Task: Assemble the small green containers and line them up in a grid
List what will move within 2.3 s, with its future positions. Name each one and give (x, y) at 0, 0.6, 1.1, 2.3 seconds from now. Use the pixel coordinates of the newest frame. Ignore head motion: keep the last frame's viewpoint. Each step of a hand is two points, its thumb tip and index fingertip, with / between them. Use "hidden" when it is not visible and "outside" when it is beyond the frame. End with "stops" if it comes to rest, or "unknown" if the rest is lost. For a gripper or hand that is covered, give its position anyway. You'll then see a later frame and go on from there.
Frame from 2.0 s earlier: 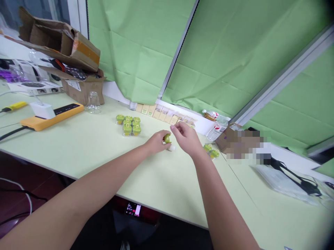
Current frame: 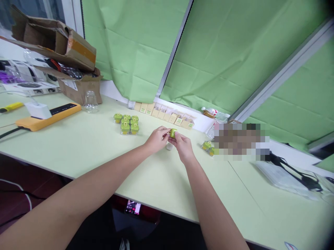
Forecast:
small green container lid: (173, 133) (171, 136) (171, 137) (160, 145)
left hand: (168, 135)/(174, 130) (171, 143)/(174, 133) (175, 145)/(172, 137) (159, 152)/(160, 146)
right hand: (174, 130)/(170, 133) (170, 137)/(169, 138) (173, 138)/(172, 139) (175, 144)/(175, 144)

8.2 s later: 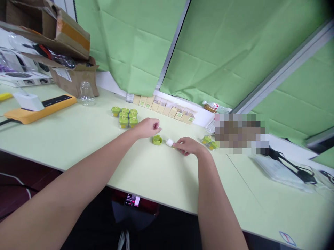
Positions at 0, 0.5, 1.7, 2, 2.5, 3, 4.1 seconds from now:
small green container lid: (157, 140) (159, 138) (165, 134) stops
left hand: (160, 129)/(156, 130) (163, 144)/(161, 137) (167, 139)/(171, 134) (167, 137)/(174, 130) stops
right hand: (172, 146)/(177, 148) (173, 149)/(175, 147) (169, 134)/(167, 134) (170, 133)/(168, 133) (168, 133)/(166, 131) (170, 129)/(167, 129) (168, 130)/(169, 130)

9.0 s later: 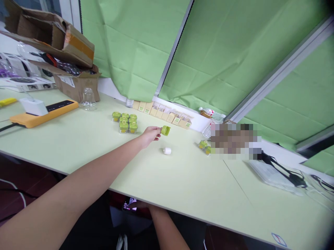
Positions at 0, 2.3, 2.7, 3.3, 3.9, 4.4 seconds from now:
small green container lid: (165, 131) (166, 131) (164, 128) (158, 126) (162, 131) (162, 130)
small white cube container: (167, 151) (167, 151) (167, 151) (167, 145) (166, 136) (166, 135)
left hand: (166, 129)/(162, 132) (165, 129)/(162, 132) (162, 127)/(161, 130) (156, 123)/(156, 126) (162, 128)/(159, 131) (161, 126)/(159, 129)

